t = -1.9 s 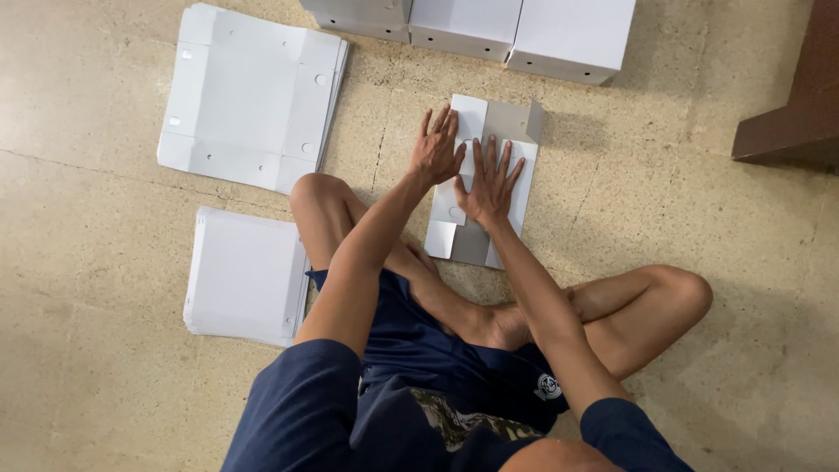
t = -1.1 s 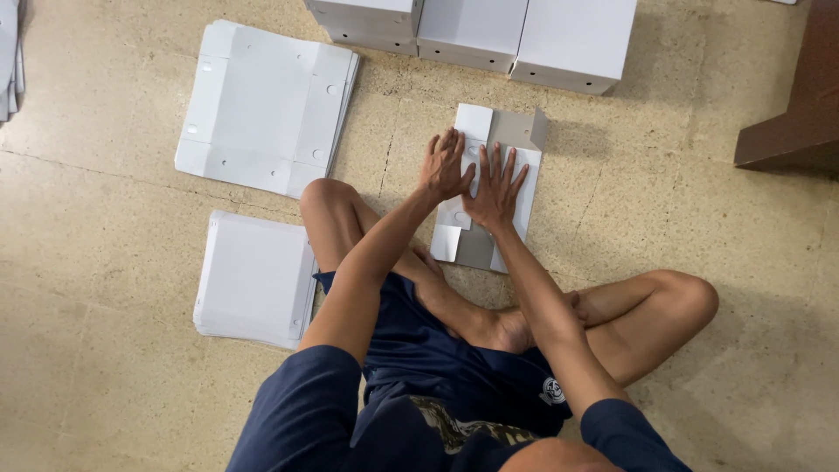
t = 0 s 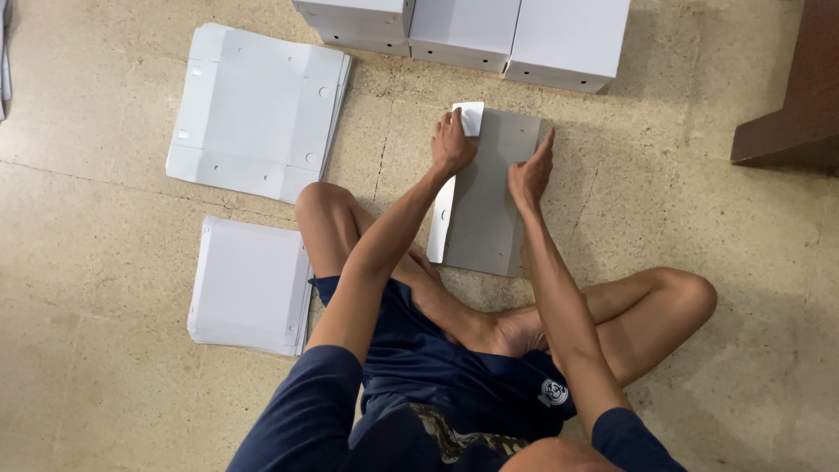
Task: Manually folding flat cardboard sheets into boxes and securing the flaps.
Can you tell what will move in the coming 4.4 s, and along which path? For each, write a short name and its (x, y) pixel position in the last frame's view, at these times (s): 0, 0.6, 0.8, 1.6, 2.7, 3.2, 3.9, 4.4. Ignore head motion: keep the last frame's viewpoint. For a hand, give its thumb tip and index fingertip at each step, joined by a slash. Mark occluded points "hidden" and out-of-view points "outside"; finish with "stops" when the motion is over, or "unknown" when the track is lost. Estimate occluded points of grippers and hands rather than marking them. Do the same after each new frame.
white and gray cardboard box blank: (485, 190) (483, 191) (484, 192) (484, 205) stops
left hand: (465, 143)/(459, 109) (461, 133)/(472, 100) (459, 111)/(467, 98) (448, 151)/(444, 126) (447, 158)/(456, 135) (446, 157)/(453, 134) (479, 158)/(487, 140) (535, 153)/(530, 154)
right hand: (524, 164)/(551, 128) (529, 161)/(528, 135) (524, 144)/(532, 134) (532, 155)/(534, 139) (531, 164)/(528, 145) (529, 157)/(526, 148) (530, 154)/(528, 144) (544, 138)/(525, 138)

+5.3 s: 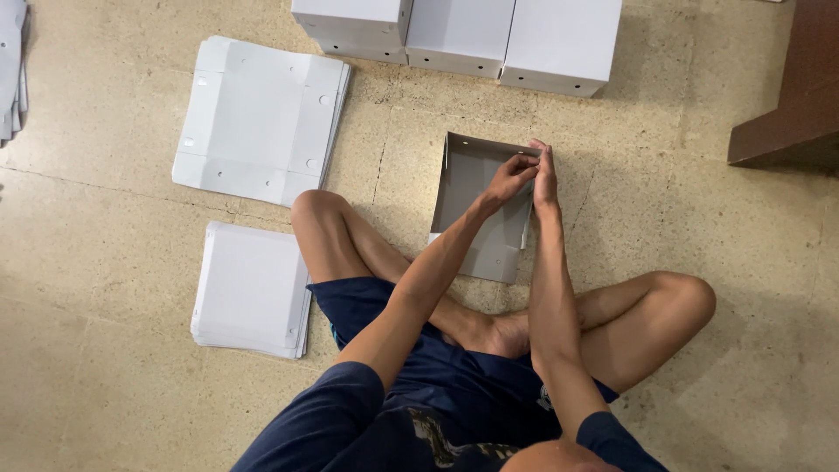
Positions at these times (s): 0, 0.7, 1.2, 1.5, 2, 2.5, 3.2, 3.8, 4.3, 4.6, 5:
right hand: (549, 144)/(534, 135) (546, 153)/(543, 139) (545, 157)/(542, 149) (552, 163)/(545, 172) (551, 166)/(547, 181) (547, 166)/(545, 177) (544, 167)/(542, 179) (544, 167)/(539, 176) (548, 166)/(541, 178) (552, 167)/(544, 177) (540, 166)/(531, 172)

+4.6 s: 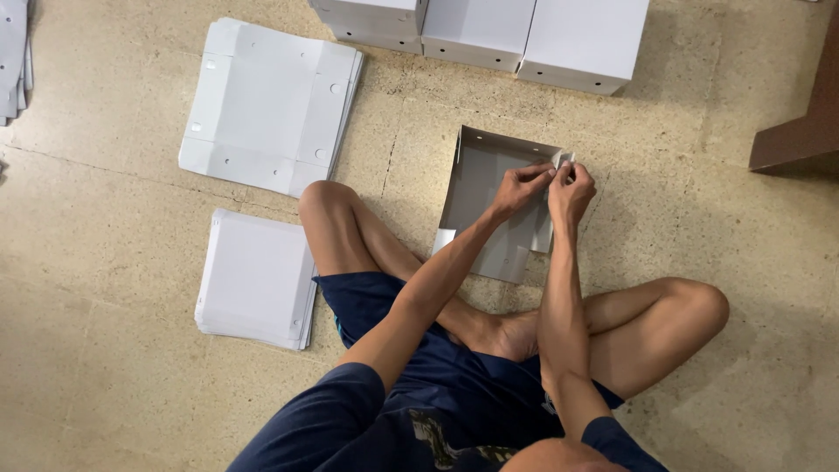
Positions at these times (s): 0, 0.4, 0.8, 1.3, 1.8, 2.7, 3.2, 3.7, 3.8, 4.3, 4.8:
white and gray cardboard box blank: (497, 205) (499, 206) (499, 204) (498, 201) (498, 201) (498, 202) (495, 202) (479, 183) (481, 180) (499, 159) (517, 175)
left hand: (554, 176)/(555, 167) (552, 169)/(552, 165) (551, 162)/(550, 163) (548, 161)/(551, 159) (550, 162)/(553, 157) (545, 167)/(553, 157) (544, 168)/(552, 161) (554, 182)/(557, 182) (553, 188)/(553, 190) (548, 193)/(542, 205) (519, 219)/(516, 226)
right hand: (569, 163)/(560, 174) (556, 163)/(546, 168) (555, 160)/(547, 164) (556, 159)/(549, 166) (556, 160)/(552, 170) (556, 163)/(557, 168) (555, 155)/(555, 144) (562, 178)/(559, 172) (561, 192)/(559, 187) (525, 230)/(531, 231) (464, 249)/(465, 250)

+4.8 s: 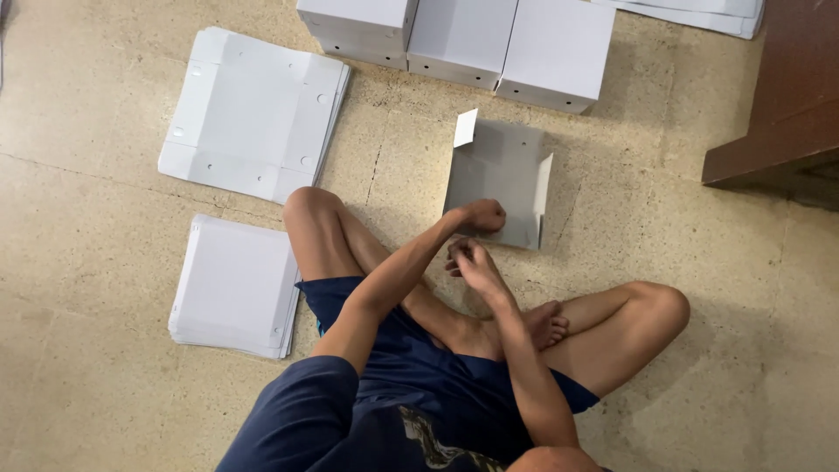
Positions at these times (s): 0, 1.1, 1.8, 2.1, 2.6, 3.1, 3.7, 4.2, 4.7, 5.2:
white and gray cardboard box blank: (496, 182) (482, 199) (475, 203) stops
left hand: (498, 224)/(496, 230) (428, 234)/(417, 237) (420, 237)/(412, 244) (420, 236)/(412, 243) (424, 234)/(412, 245) (414, 236)/(405, 243) (416, 234)/(406, 239) (418, 233)/(406, 240) (421, 233)/(412, 239) (422, 239)/(406, 241)
right hand: (451, 246)/(450, 249) (522, 246)/(515, 265) (517, 233)/(517, 239) (522, 233)/(520, 236) (517, 234)/(514, 240) (518, 236)/(511, 244) (507, 250)/(511, 258) (506, 252)/(518, 238) stops

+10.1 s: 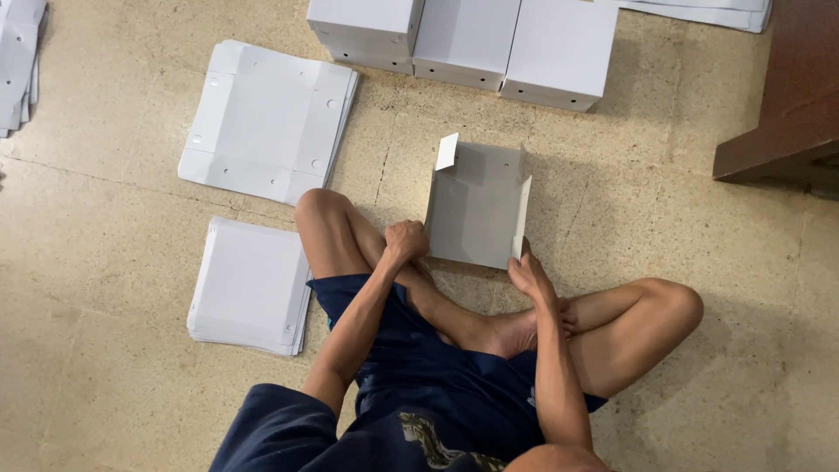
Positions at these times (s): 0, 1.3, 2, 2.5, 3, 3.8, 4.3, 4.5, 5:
left hand: (417, 239)/(416, 243) (420, 244)/(413, 247) (418, 240)/(417, 245) (422, 239)/(416, 247) (432, 221)/(420, 233) (430, 227)/(425, 230) (431, 235)/(425, 232) stops
right hand: (509, 258)/(524, 238) (508, 253)/(522, 237) (509, 255)/(523, 239) (514, 244)/(524, 237) (525, 234)/(526, 234) stops

